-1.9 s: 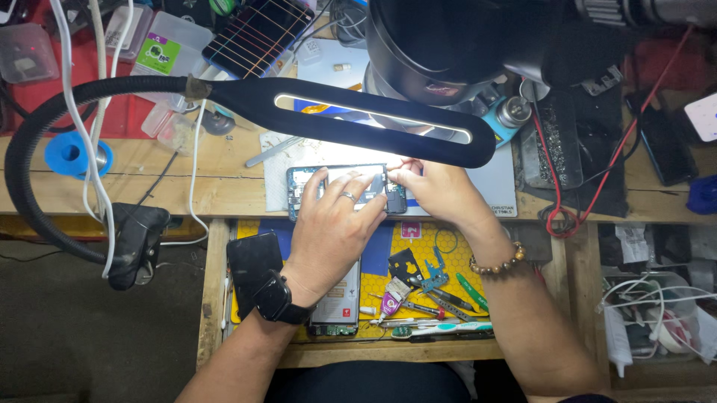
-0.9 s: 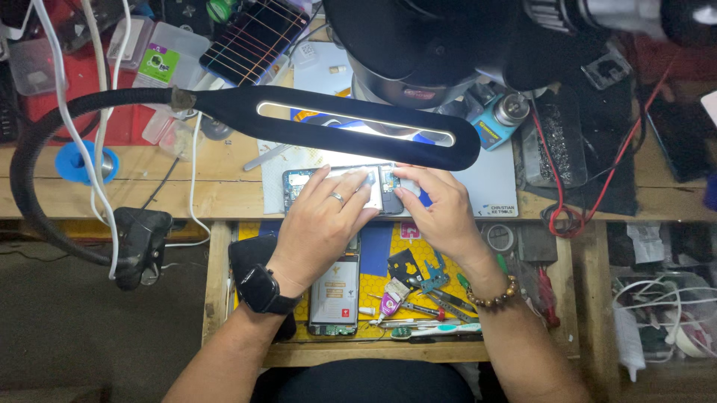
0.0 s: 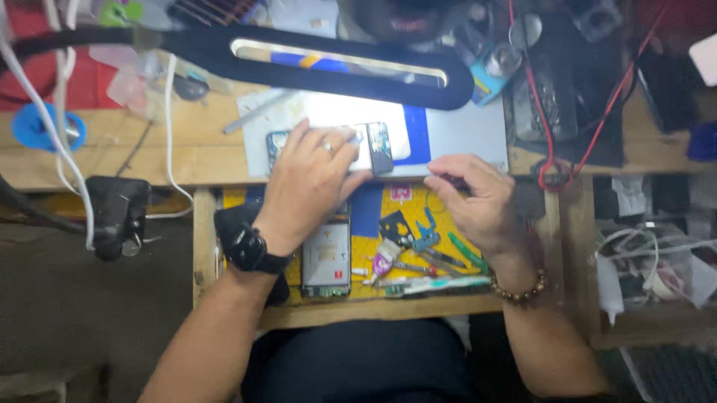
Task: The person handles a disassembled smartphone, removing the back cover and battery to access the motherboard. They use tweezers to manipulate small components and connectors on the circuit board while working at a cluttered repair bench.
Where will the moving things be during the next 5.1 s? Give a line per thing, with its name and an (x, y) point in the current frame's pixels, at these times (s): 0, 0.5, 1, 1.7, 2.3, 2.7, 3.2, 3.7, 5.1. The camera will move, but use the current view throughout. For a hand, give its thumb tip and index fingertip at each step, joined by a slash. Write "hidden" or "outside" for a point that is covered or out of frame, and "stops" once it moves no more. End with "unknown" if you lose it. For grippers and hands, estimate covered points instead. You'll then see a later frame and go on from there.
opened smartphone with blue circuit board: (330, 151) (330, 155) (333, 155) (332, 160) (329, 156) (328, 157) (316, 158) (310, 156) (335, 156)
long curved steel tweezers: (260, 109) (260, 109) (260, 109) (260, 109) (260, 109) (260, 109) (234, 128) (238, 103) (424, 162)
dark metal tweezers: (440, 263) (441, 264) (446, 270) (415, 164) (417, 165) (447, 260) (450, 269) stops
left hand: (364, 177)/(354, 151) (362, 183)/(352, 157) (364, 183)/(355, 154) (365, 188)/(357, 155) (364, 185)/(355, 152) (364, 187)/(355, 153) (372, 182)/(355, 164) (370, 180)/(355, 168) (369, 186)/(358, 152)
right hand: (430, 184)/(433, 173) (445, 258)/(440, 251) (444, 277)/(451, 267) (420, 172)/(416, 158) (422, 173)/(421, 162) (444, 266)/(439, 256) (260, 138)/(247, 121) (278, 132)/(258, 115) (432, 176)/(435, 156)

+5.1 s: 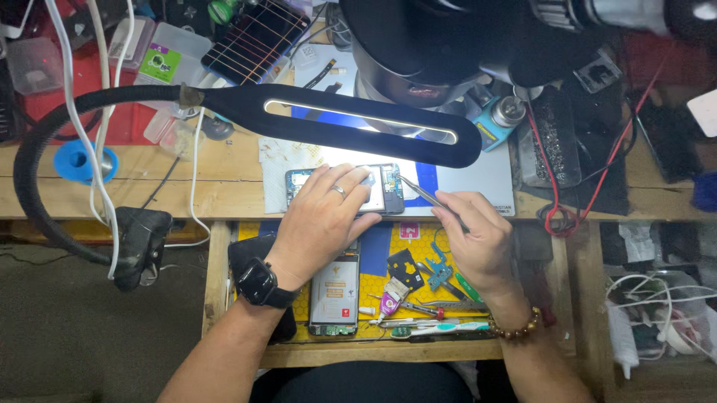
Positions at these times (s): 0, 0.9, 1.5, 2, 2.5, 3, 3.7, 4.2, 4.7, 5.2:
long curved steel tweezers: (431, 198) (423, 203) (428, 192) (428, 180) (432, 184) (434, 186) (439, 186) (437, 186) (441, 183) (440, 179)
left hand: (377, 220)/(368, 188) (376, 218)/(368, 186) (375, 219)/(368, 186) (377, 218)/(373, 186) (377, 221)/(387, 173) (381, 220)/(387, 170) (380, 221)/(387, 173) (375, 203)/(366, 165) (374, 191)/(363, 159) (372, 187)/(361, 156)
right hand: (439, 212)/(442, 193) (430, 210)/(429, 197) (434, 201)/(432, 187) (431, 184)/(429, 172) (432, 186)/(430, 172) (431, 184)/(430, 171) (432, 182)/(433, 169) (431, 183)/(432, 170) (437, 184)/(439, 171) (444, 188)/(442, 176)

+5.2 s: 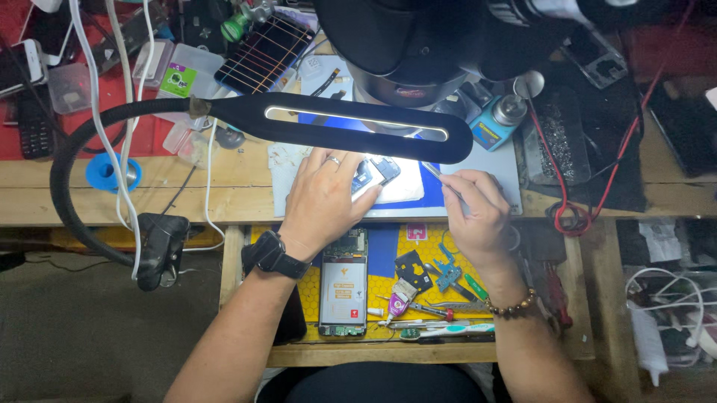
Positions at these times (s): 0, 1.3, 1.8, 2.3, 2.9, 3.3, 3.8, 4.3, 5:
opened smartphone with blue circuit board: (347, 188) (364, 176) (357, 177) (358, 177) (359, 178) (359, 177) (359, 178) (359, 177) (367, 179)
left hand: (375, 189)/(364, 160) (390, 186)/(381, 151) (389, 181)/(373, 148) (392, 178)/(374, 145) (392, 183)/(375, 151) (392, 184)/(375, 154) (393, 184)/(375, 153) (393, 184)/(375, 154) (392, 190)/(380, 155)

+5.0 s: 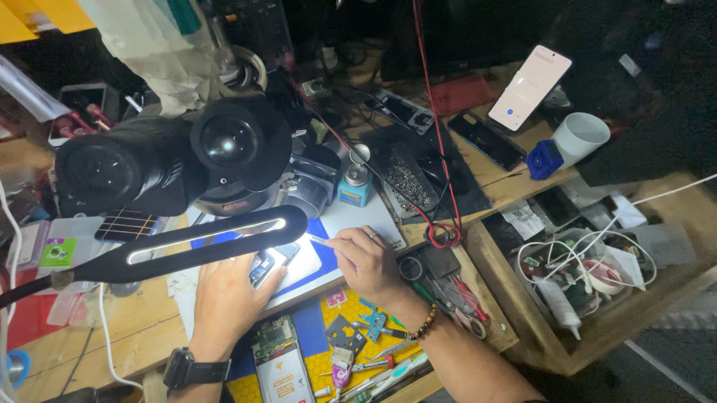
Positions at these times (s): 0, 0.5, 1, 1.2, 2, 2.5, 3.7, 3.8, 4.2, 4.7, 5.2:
opened smartphone with blue circuit board: (257, 270) (257, 268) (257, 263) (250, 267) (238, 279) (235, 283) (245, 279) stops
long curved steel tweezers: (326, 242) (328, 240) (333, 235) (333, 235) (338, 233) stops
left hand: (282, 270)/(261, 245) (283, 270)/(263, 244) (284, 262)/(267, 234) (277, 269)/(259, 243) (241, 323)/(208, 285) (227, 331)/(207, 304) (229, 299)/(222, 295) (231, 301)/(223, 297) (231, 299)/(224, 296) stops

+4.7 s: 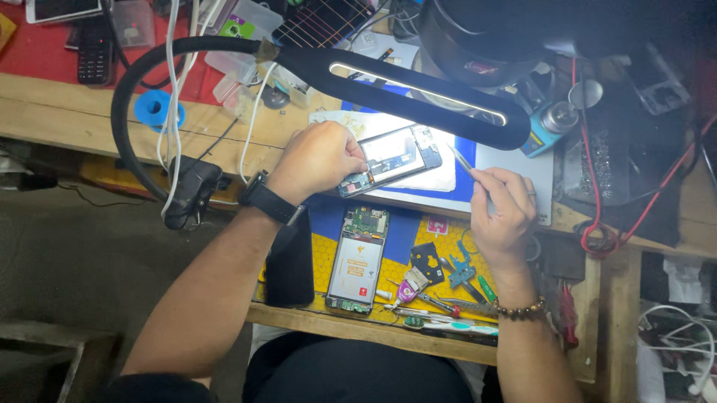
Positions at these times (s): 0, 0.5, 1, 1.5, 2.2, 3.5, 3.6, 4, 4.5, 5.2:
black flex ribbon cable: (392, 162) (392, 162) (393, 163) (390, 161) (395, 219) (406, 245) (406, 245) (409, 244) (412, 236) (386, 256)
left hand: (363, 167)/(357, 166) (362, 167)/(355, 165) (363, 166)/(357, 167) (361, 164)/(356, 165) (368, 242)/(381, 233) (379, 224)/(393, 222) (379, 223)/(393, 222) (380, 222)/(394, 224) (405, 268)/(409, 280) (374, 240)/(379, 245)
right hand: (479, 185)/(475, 172) (478, 186)/(474, 172) (479, 186)/(475, 171) (477, 186)/(474, 172) (453, 215)/(438, 194) (420, 254)/(418, 246) (419, 254)/(417, 246) (422, 254)/(418, 247) (426, 246)/(426, 248) (390, 275)/(391, 252)

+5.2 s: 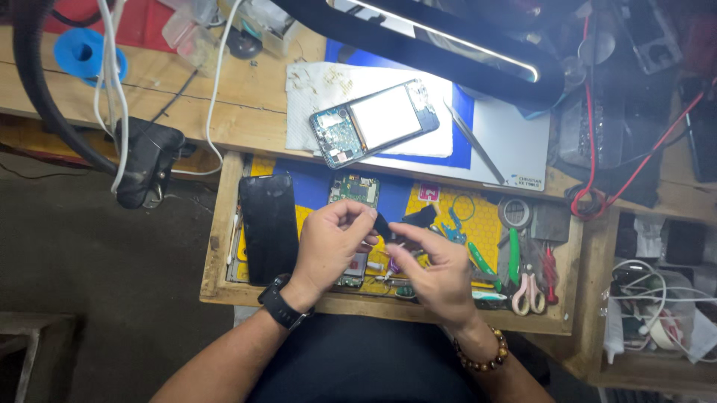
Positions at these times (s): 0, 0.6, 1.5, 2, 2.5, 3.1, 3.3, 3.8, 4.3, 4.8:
opened smartphone with blue circuit board: (373, 123) (376, 128) (378, 129) (361, 229) (340, 244) (332, 249) (344, 248) stops
black flex ribbon cable: (384, 229) (369, 259) (334, 249) (256, 234) (287, 181) (353, 170) (375, 156) (402, 138) (415, 124) (415, 128)
left hand: (371, 213)/(375, 217) (355, 230)/(356, 232) (333, 225)/(328, 199) (250, 189)/(252, 172) (295, 189)/(290, 161) (359, 149)/(356, 128) (384, 136)/(384, 117) (410, 115)/(414, 105) (427, 120)/(427, 106) (426, 122)/(427, 108)
right hand: (391, 250)/(390, 225) (384, 156)/(364, 85) (374, 169)/(369, 93) (346, 255)/(361, 205) (336, 285)/(346, 223) (336, 299)/(345, 231) (415, 192)/(415, 186) (430, 117)/(433, 108) stops

